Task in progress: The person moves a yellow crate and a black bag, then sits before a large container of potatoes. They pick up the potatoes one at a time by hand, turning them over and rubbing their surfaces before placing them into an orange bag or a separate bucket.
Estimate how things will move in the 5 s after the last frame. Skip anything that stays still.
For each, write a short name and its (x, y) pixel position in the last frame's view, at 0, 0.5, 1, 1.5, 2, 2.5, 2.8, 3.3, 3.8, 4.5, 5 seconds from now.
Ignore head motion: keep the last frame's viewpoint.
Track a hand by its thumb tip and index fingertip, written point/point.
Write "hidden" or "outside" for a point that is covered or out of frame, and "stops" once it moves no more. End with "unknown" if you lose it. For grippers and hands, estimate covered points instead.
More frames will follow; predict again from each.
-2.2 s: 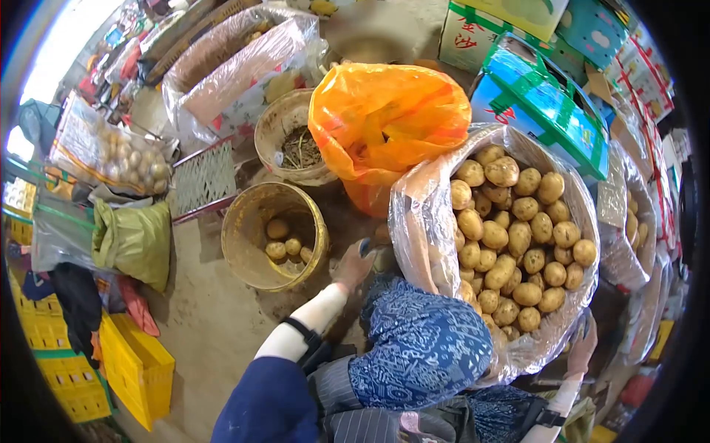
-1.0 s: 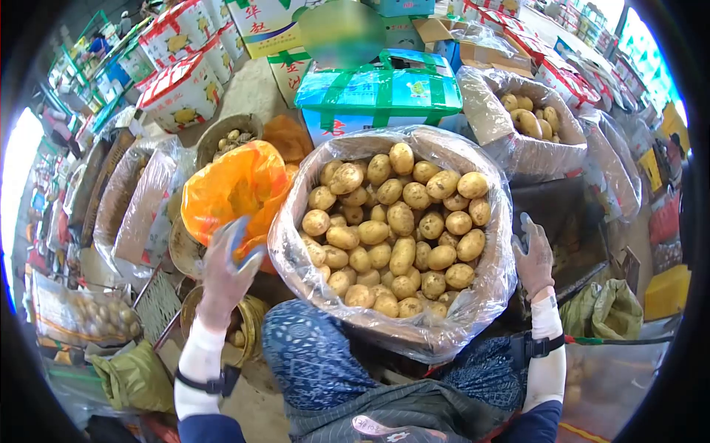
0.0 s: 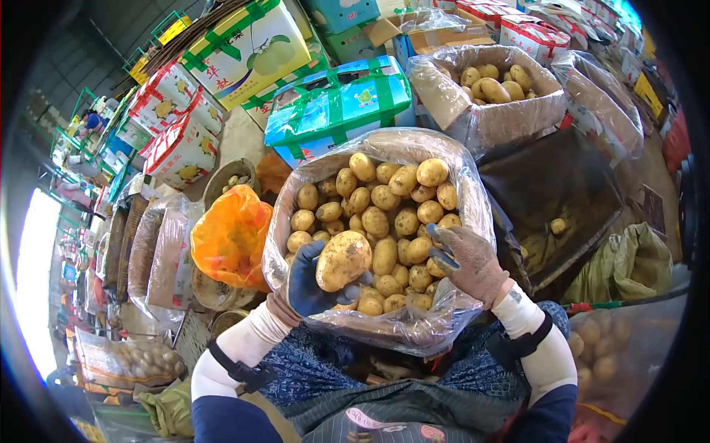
large dirt-streaked potato: (343, 260) (351, 266) (385, 298) hidden hidden hidden hidden hidden hidden hidden hidden
small yellow potato: (295, 268) (295, 268) (295, 268) (295, 268) (295, 268) (295, 268) (298, 268) (293, 243) (272, 263) (237, 296) hidden
oval yellow potato: (321, 249) (321, 249) (321, 249) (321, 249) (321, 249) (321, 249) (321, 249) (321, 249) (330, 246) (256, 268) hidden
left hand: (316, 238)/(362, 251) (323, 245)/(372, 256) (363, 268)/(402, 298) (422, 348)/(436, 334) (338, 317)/(344, 289) (271, 322)/(276, 308) (297, 279)/(299, 257) (305, 249)/(299, 237) (330, 256)/(332, 241) (240, 270)/(257, 257) (216, 313)/(217, 309)
right hand: (436, 255)/(434, 229) (425, 275)/(421, 251) (395, 323)/(392, 263) unknown

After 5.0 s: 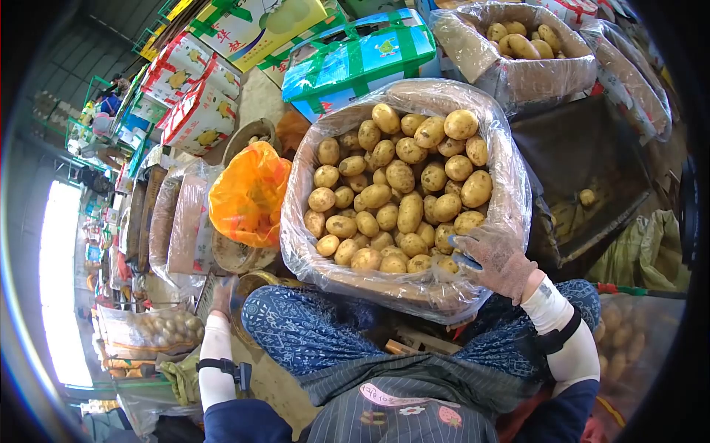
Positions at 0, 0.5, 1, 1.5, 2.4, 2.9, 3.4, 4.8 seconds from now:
smooth oval potato: (375, 196) (379, 194) (390, 221) (430, 247) (436, 259) (453, 259) (233, 262) hidden
long pale potato: (409, 212) (409, 212) (409, 212) (409, 212) (409, 212) (409, 212) (409, 212) (407, 248)
left hand: (235, 276)/(236, 272) (377, 209)/(377, 179) (387, 235)/(389, 200) (425, 284)/(425, 212) (430, 288)/(427, 229) (442, 288)/(440, 233) (237, 272)/(227, 254) (406, 280)/(410, 226)
right hand: (459, 268)/(459, 239) (461, 263)/(457, 236) (459, 264)/(456, 240) (452, 257)/(430, 254) (444, 285)/(442, 230) (459, 290)/(459, 230) (464, 270)/(459, 238) (467, 256)/(464, 231)

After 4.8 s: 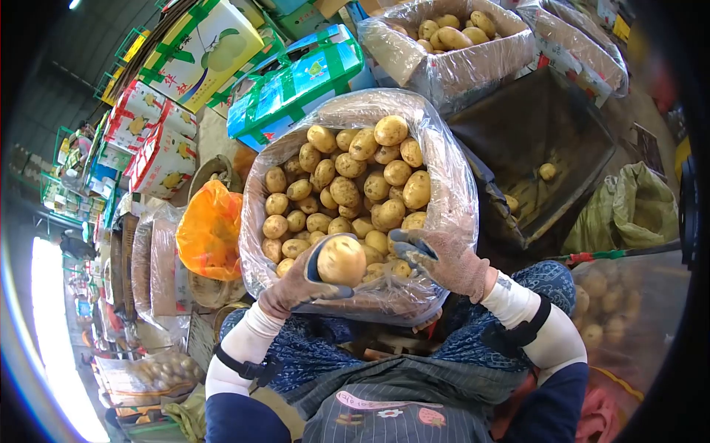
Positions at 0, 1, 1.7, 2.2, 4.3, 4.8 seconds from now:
long pale potato: (342, 261) (367, 264) (374, 274) (373, 275) (520, 201) (520, 201)
round dirt-speckled potato: (345, 192) (345, 192) (345, 192) (345, 192) (348, 199) (352, 252)
left hand: (345, 292)/(345, 239) (356, 298)/(347, 240) (362, 308)/(354, 248) (361, 310)/(355, 248) (340, 201)/(352, 200) (324, 251)/(363, 245)
right hand: (406, 259)/(399, 235) (384, 296)/(372, 237) (401, 249)/(382, 234) (402, 250)/(394, 225) (542, 174)/(541, 168) (414, 240)/(409, 207)

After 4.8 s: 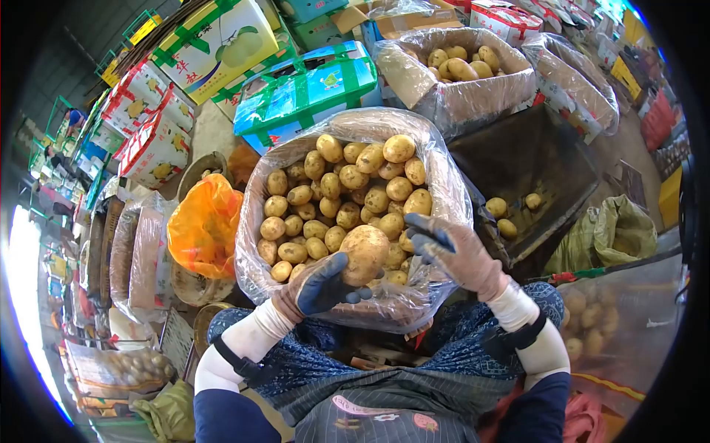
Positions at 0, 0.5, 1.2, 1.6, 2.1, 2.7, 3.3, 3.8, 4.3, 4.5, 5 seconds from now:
round dirt-speckled potato: (363, 255) (366, 269) hidden hidden hidden hidden hidden hidden hidden hidden hidden
large mud-patched potato: hidden hidden hidden (332, 238) (357, 233) (384, 270) (389, 271) (396, 275) (390, 271) (386, 267) (396, 274)
left hand: (340, 250)/(371, 250) (346, 250)/(378, 255) (364, 307)/(376, 288) (334, 242)/(325, 220) (349, 257)/(353, 216) (373, 306)/(377, 246) (377, 308)/(373, 247) (395, 314)/(379, 252) (388, 311)/(370, 246) (387, 307)/(368, 240) (392, 314)/(378, 251)
right hand: (421, 248)/(417, 218) (386, 282)/(389, 233) unknown

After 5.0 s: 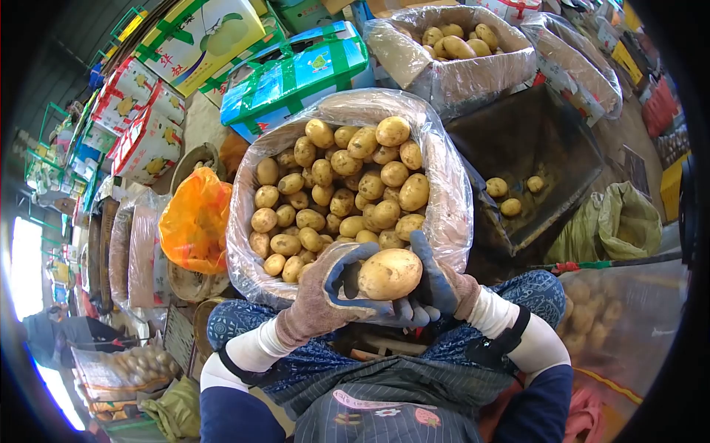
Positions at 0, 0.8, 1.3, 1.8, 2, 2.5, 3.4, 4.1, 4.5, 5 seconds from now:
large mud-patched potato: (389, 274) (383, 264) (515, 174) (518, 186) (520, 192) (523, 208) stops
plump golden potato: (393, 131) (393, 131) (393, 131) (397, 152) (389, 189) (404, 222) (412, 231) (420, 235) (417, 233) (406, 244)
left hand: (386, 315)/(369, 247) (385, 293)/(371, 239) (391, 163)/(381, 131) (398, 155)/(393, 141) (386, 197)/(387, 177) (408, 259)/(389, 191) (418, 269)/(405, 200) (388, 223)/(397, 204) (393, 223)/(399, 207) (385, 215)/(397, 217)
right hand: (423, 226)/(378, 280) (386, 302)/(387, 229) (509, 183)/(524, 164) (509, 179)/(510, 172) (476, 184)/(464, 175) (431, 233)/(405, 231) (424, 258)/(420, 209) (431, 259)/(419, 213) (431, 251)/(414, 221) (413, 267)/(406, 231)

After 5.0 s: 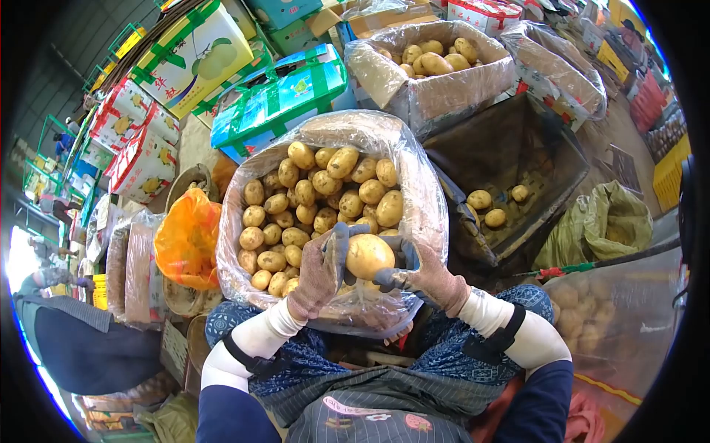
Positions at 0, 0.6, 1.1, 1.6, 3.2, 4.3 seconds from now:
plump golden potato: (369, 256) (387, 255) (491, 214) (490, 234) stops
oblong blemished potato: (343, 162) (343, 162) (344, 160) (341, 240) hidden hidden
oval dirt-flecked potato: (326, 183) (326, 183) (326, 183) (326, 183) (326, 183) (327, 209)
left hand: (348, 230)/(365, 232) (363, 237)/(368, 228) (351, 170)/(334, 149) (323, 241)/(350, 228) (235, 259)/(241, 257) (319, 206)/(330, 199)
right hand: (379, 278)/(375, 245) (382, 283)/(383, 224) (487, 215)/(497, 195) (417, 235)/(414, 220) (390, 220)/(386, 205) (398, 246)/(391, 222)

